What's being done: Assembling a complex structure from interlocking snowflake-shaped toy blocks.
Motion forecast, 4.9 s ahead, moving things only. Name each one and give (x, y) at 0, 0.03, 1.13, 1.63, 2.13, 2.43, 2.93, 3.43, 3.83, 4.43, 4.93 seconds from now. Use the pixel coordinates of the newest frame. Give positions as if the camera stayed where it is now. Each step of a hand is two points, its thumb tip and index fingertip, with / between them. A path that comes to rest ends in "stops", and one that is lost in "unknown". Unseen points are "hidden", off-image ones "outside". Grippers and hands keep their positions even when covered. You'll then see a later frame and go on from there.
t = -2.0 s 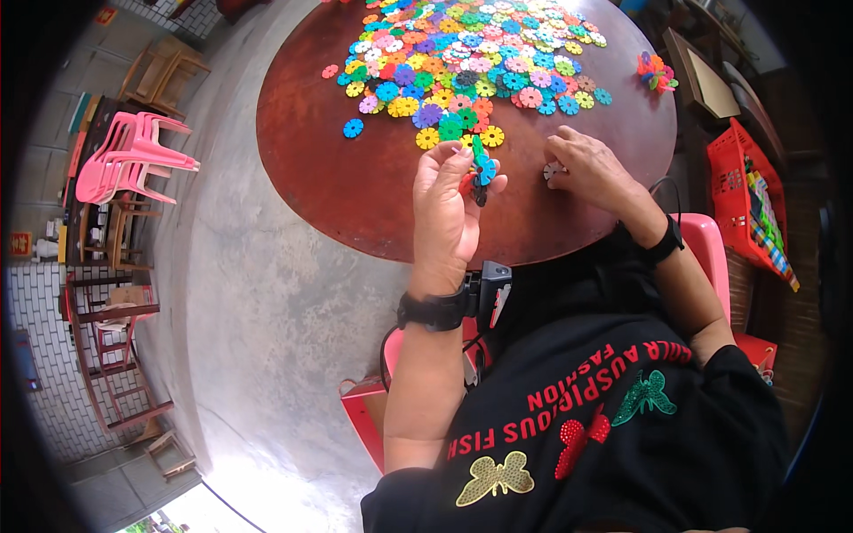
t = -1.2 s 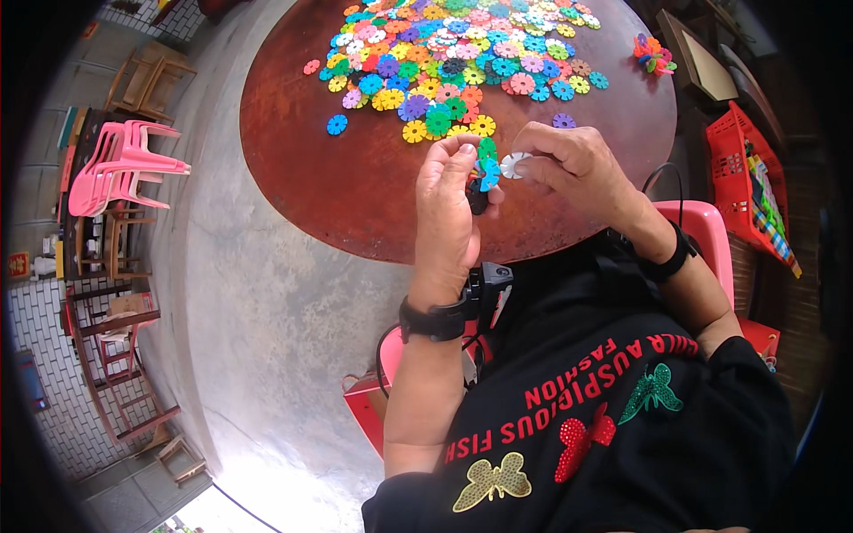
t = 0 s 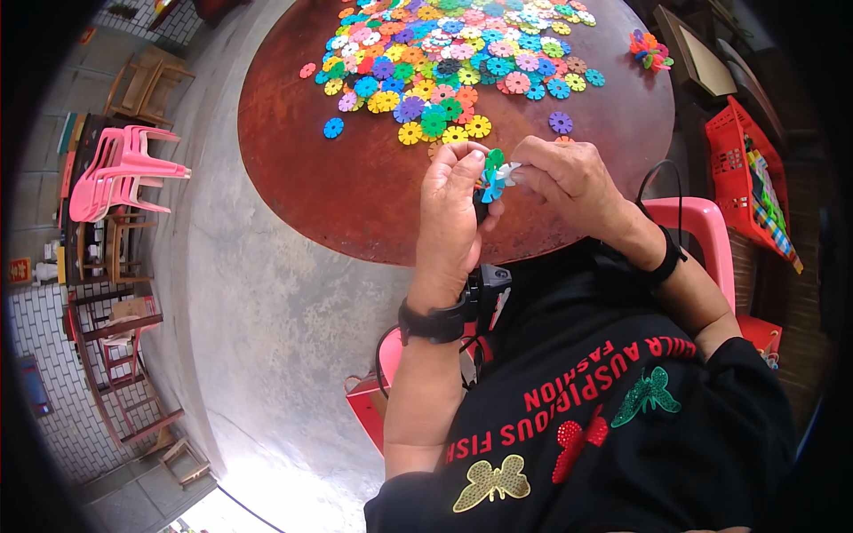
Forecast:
multicolored snowflake block assembly: (490, 181) (491, 181) (499, 183) (462, 163) (463, 161) (463, 158) (461, 162) (463, 163) (476, 175) (477, 183) (477, 182)
white snowflake block: (507, 175) (507, 174) (509, 173) (468, 140) (464, 131) (462, 133) (459, 135) (458, 135) (484, 144) (490, 154) (487, 154)
salmon pink snowflake block: (517, 83) (517, 83) (517, 83) (517, 83) (517, 83) (516, 88) (515, 97) (516, 116) (511, 155) (507, 169) (506, 162)
left hand: (478, 149)/(485, 147) (477, 149)/(485, 148) (483, 150)/(493, 151) (434, 147)/(440, 136) (436, 150)/(445, 126) (436, 150)/(440, 126) (435, 146)/(441, 124) (411, 138)/(443, 126) (450, 137)/(466, 129) (457, 141)/(476, 135) (450, 141)/(468, 137)
right hand: (515, 173)/(520, 159) (516, 173)/(521, 160) (519, 171)/(520, 159) (534, 77)/(529, 63) (529, 82)/(520, 75) (524, 81)/(513, 81) (525, 84)/(510, 82) (527, 108)/(529, 96) (522, 151)/(531, 139) (517, 173)/(520, 161) (515, 164)/(525, 155)

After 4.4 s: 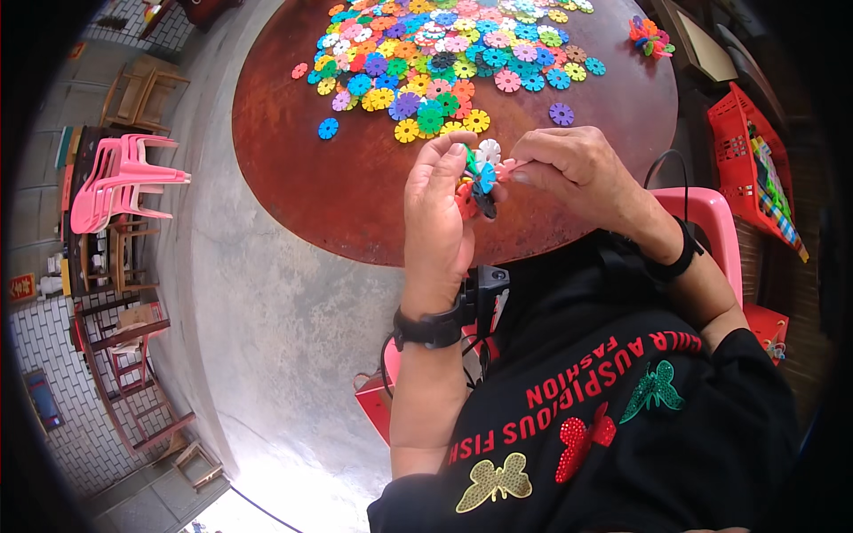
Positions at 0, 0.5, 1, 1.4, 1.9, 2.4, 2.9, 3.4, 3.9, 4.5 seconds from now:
multicolored snowflake block assembly: (477, 181) (477, 180) (481, 188) (484, 186) (479, 170) (436, 160) (439, 149) (443, 152) (448, 155) (472, 170)
white snowflake block: (489, 151) (486, 150) (496, 161) (493, 159) (476, 144) (429, 135) (427, 128) (434, 129) (437, 136) (464, 142)
salmon pink snowflake block: (507, 169) (505, 161) (500, 174) (500, 173) (494, 155) (445, 137) (443, 126) (449, 131) (453, 132) (484, 148)
teal snowflake block: hidden hidden hidden hidden hidden hidden hidden (525, 61) (507, 96) (495, 165)
orange snowflake block: (567, 140) (567, 140) (567, 140) (567, 140) (567, 140) (552, 139) (541, 126) stops
left hand: (454, 138)/(474, 131) (447, 139)/(466, 133) (465, 146)/(480, 142) (467, 147)/(482, 142) (434, 140)/(461, 130) (382, 144)/(415, 126) (355, 148)/(409, 122) (377, 137)/(414, 120) (417, 138)/(430, 124) (450, 139)/(455, 130)
right hand: (517, 169)/(521, 156) (516, 160)/(525, 150) (510, 178)/(520, 168) (506, 176)/(512, 166) (559, 135)/(553, 114) (560, 142)/(551, 129) (534, 68)/(515, 50) (535, 67)/(528, 49) (517, 96)/(529, 92) (505, 167)/(519, 154)

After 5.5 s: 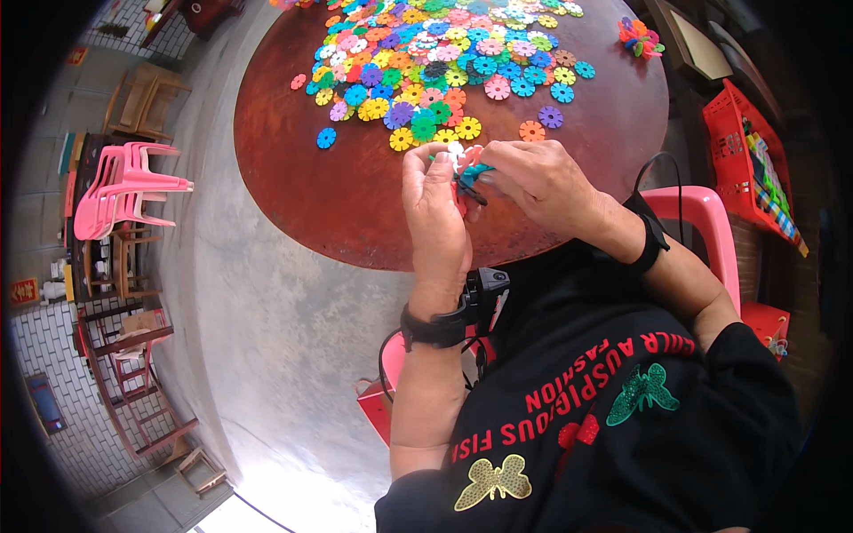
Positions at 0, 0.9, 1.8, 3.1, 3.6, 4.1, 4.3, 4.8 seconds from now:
multicolored snowflake block assembly: (462, 179) (480, 196) (469, 190) (439, 154) (440, 161) (432, 159) (428, 152) (427, 168)
white snowflake block: (454, 153) (481, 168) (469, 166) hidden hidden hidden hidden hidden
salmon pink snowflake block: (471, 157) (494, 182) (479, 177) (439, 132) (440, 138) (450, 134) (441, 135) hidden
teal snowflake block: (476, 172) (494, 202) (478, 195) (464, 155) (463, 162) (449, 151) (448, 160) (444, 186)
left hand: (442, 148)/(452, 144) (462, 156)/(470, 157) (448, 155)/(460, 157) (355, 154)/(406, 114) (350, 156)/(411, 118) (396, 139)/(410, 112) (369, 143)/(408, 117) (355, 151)/(410, 129)
right hand: (487, 175)/(483, 155) (503, 216)/(512, 198) (495, 198)/(499, 188) unknown

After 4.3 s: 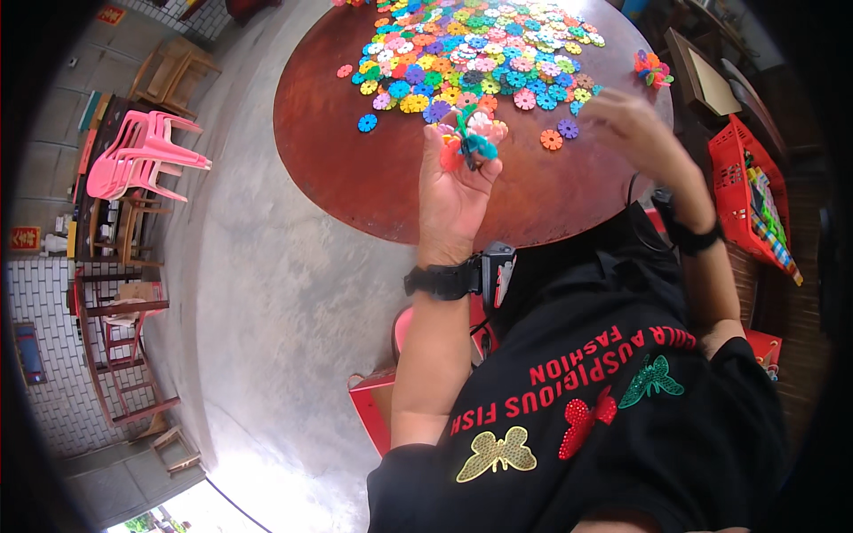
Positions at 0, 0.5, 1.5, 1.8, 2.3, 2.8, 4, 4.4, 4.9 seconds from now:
multicolored snowflake block assembly: (468, 139) (466, 151) (476, 160) (476, 161) (472, 161) (478, 158) (472, 159) (461, 159) (438, 159)
teal snowflake block: (484, 148) (478, 169) (492, 177) (497, 178) (493, 179) (494, 174) hidden hidden hidden
purple snowflake block: (568, 128) (579, 132) (511, 162) (494, 156) (492, 166) (491, 158) (490, 159) (485, 165) (452, 153)
left hand: (420, 122)/(454, 107) (405, 127)/(455, 117) (434, 125)/(466, 141) (430, 126)/(463, 138) (427, 125)/(455, 139) (437, 125)/(461, 120) (445, 132)/(449, 125) (417, 134)/(432, 131) (394, 144)/(421, 138)
right hand: (596, 126)/(587, 115) (584, 129)/(581, 112) (524, 162)/(523, 149) (505, 155)/(505, 143) (503, 164)/(500, 148) (502, 160)/(499, 143) (540, 128)/(532, 112) (561, 139)/(560, 126) (559, 140)/(557, 122)

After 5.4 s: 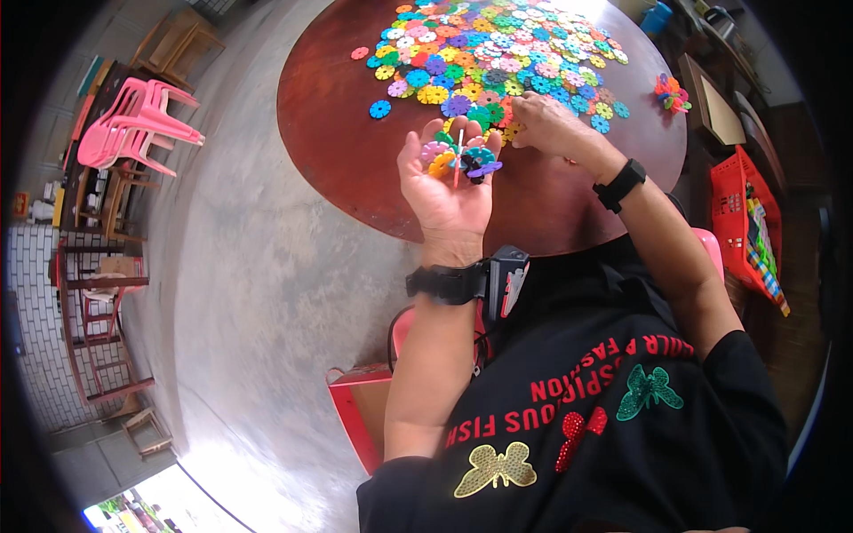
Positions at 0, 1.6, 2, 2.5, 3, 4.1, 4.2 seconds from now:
multicolored snowflake block assembly: (460, 159) (468, 177) (470, 171) (468, 168) (468, 164) (478, 153) (479, 154)
purple snowflake block: (485, 169) (488, 200) (492, 190) hidden hidden (498, 134) (500, 135)
yellow snowflake block: (513, 132) (491, 152) (485, 165) (471, 178) (462, 190) (495, 142) (501, 145)
left hand: (404, 129)/(435, 122) (404, 130)/(467, 116) (407, 135)/(462, 130) (412, 137)/(453, 136) (430, 144)/(457, 135) (447, 128)/(453, 126) (453, 135)/(452, 130)
right hand: (516, 138)/(519, 115) (496, 154)/(500, 143) (498, 161)/(497, 149) (494, 174)/(494, 160) (493, 179)/(483, 166) (578, 129)/(577, 117) (582, 141)/(582, 130)

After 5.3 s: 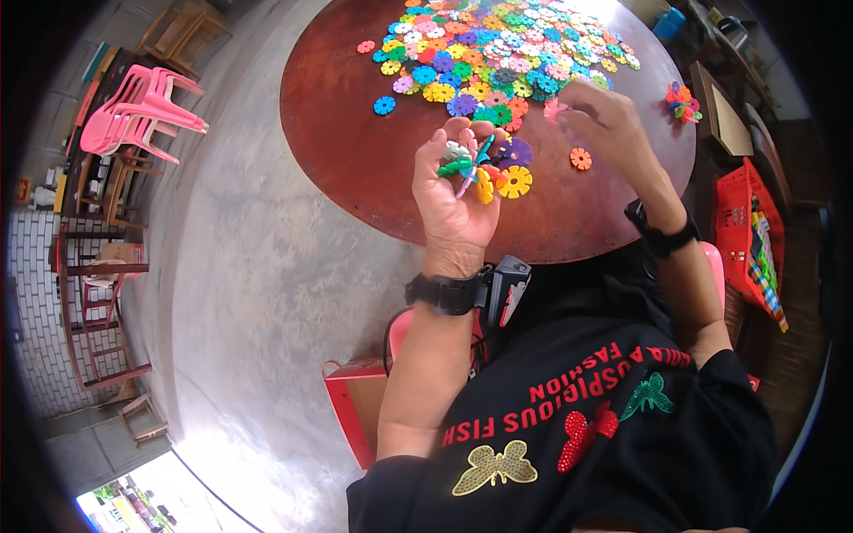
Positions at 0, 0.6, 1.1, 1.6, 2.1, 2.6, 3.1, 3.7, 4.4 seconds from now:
multicolored snowflake block assembly: (482, 167) (490, 173) (487, 173) (480, 167) (472, 164) (484, 168) (483, 167) (481, 167) (522, 152)
teal snowflake block: (485, 148) (505, 146) (502, 148) (494, 145) hidden hidden hidden hidden hidden
purple snowflake block: (514, 153) hidden hidden hidden hidden hidden (504, 163) (517, 172) (537, 185)
yellow snowflake block: (514, 181) (524, 194) (523, 196) (516, 191) hidden hidden hidden hidden (543, 171)
light pink snowflake block: (556, 112) (512, 162) (503, 173) (500, 178) (493, 172) (501, 179) hidden hidden (539, 135)
left hand: (436, 125)/(464, 122) (441, 128)/(477, 110) (445, 125)/(479, 113) (437, 125)/(469, 109) (431, 140)/(453, 128) (440, 134)/(469, 134) (438, 131)/(475, 134) (443, 135)/(477, 137) (495, 138)/(518, 114)
right hand: (561, 113)/(567, 110) (529, 155)/(534, 145) (516, 168)/(517, 159) (512, 172)/(516, 161) (504, 167)/(505, 159) (512, 175)/(514, 164) (503, 197)/(503, 189) (505, 178)/(510, 174) (553, 131)/(551, 132)

